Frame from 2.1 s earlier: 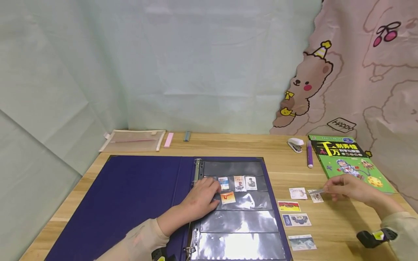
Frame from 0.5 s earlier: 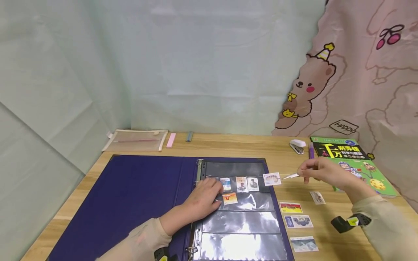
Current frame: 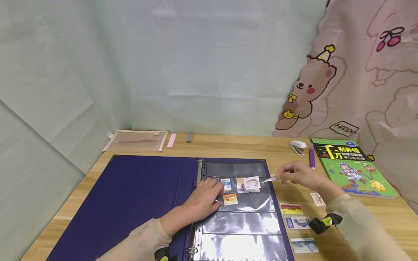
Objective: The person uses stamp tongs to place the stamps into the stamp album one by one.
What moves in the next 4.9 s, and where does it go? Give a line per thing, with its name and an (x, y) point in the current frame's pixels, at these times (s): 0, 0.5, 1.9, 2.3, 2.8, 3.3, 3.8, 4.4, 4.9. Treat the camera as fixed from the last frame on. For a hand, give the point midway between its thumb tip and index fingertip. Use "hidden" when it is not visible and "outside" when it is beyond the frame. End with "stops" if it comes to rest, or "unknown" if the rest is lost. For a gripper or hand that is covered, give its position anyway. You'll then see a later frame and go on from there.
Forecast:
metal stamp tongs: (272, 179) (266, 181) (264, 190) (266, 187) (263, 186) (262, 187) (264, 187) (269, 178) (281, 172)
white stamp with round pinkish picture: (252, 183) (246, 185) (247, 200) stops
right hand: (272, 178) (265, 180) (262, 189) (266, 186) (262, 185) (262, 185) (264, 185) (269, 176) (282, 172)

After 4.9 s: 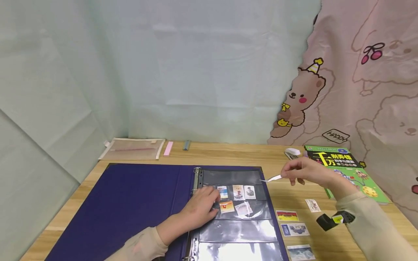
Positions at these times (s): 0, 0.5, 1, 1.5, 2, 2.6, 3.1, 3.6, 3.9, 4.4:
metal stamp tongs: (276, 178) (291, 180) (314, 190) (328, 195) (336, 200) (337, 204) (335, 204) (333, 203) (333, 203) (334, 199)
right hand: (277, 177) (294, 181) (315, 190) (329, 197) (339, 202) (340, 205) (337, 205) (335, 204) stops

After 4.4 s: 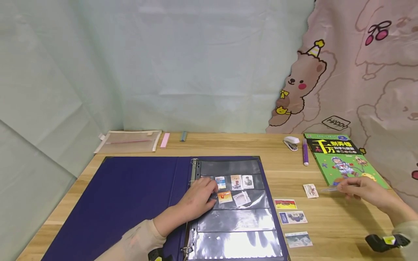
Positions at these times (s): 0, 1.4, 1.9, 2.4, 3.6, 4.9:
metal stamp tongs: (332, 188) (299, 173) (285, 173) (276, 174) (274, 183) (268, 183)
small white stamp with brown figure: (311, 191) (278, 177) (264, 178) (256, 179) (256, 188) (256, 195)
right hand: (335, 190) (299, 173) (284, 173) (275, 175) (273, 183) (268, 179)

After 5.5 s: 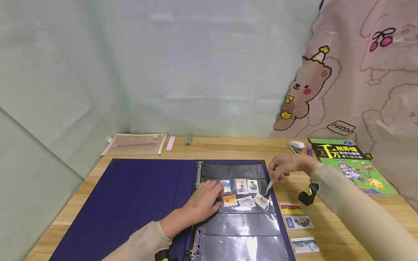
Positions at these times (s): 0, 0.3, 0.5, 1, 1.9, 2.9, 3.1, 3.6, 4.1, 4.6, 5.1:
metal stamp tongs: (270, 186) (268, 186) (267, 186) (267, 186) (274, 176) (299, 188) (302, 194) (303, 199) (303, 200) stops
left hand: (214, 201) (214, 201) (214, 201) (214, 201) (215, 200) (214, 211) (213, 217) (213, 219) (212, 221) (213, 222) (215, 225)
right hand: (269, 180) (266, 181) (265, 181) (267, 182) (276, 175) (301, 191) (304, 196) (305, 202) (304, 203) stops

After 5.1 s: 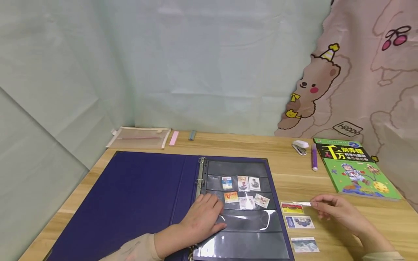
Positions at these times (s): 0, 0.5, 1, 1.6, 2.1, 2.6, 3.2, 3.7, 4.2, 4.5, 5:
metal stamp tongs: (306, 204) (319, 207) (324, 209) (319, 208) (316, 208) (317, 207) (320, 200) (313, 193) (296, 192) (281, 192) (263, 193)
wide red and yellow stamp: (293, 209) (293, 209) (293, 209) (293, 209) (293, 209) (292, 208) (293, 201) (285, 196) (268, 197) (255, 198) (239, 199)
right hand: (307, 206) (324, 209) (327, 210) (321, 208) (318, 207) (319, 206) (323, 200) (314, 192) (296, 191) (282, 191) (263, 192)

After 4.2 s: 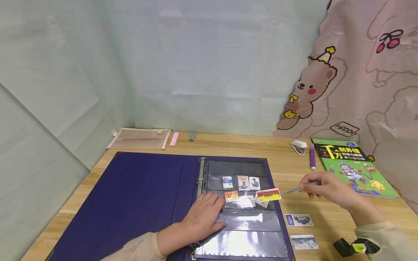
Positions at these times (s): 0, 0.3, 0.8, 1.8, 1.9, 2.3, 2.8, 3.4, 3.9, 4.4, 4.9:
metal stamp tongs: (295, 190) (281, 190) (263, 192) (252, 203) (252, 204) (251, 205) (257, 202) (268, 190) (283, 185) (304, 195) (319, 206)
wide red and yellow stamp: (268, 195) (256, 196) (240, 198) (231, 212) stops
right hand: (295, 189) (281, 189) (263, 191) (252, 202) (252, 202) (251, 203) (258, 201) (269, 190) (287, 184) (307, 194) (322, 208)

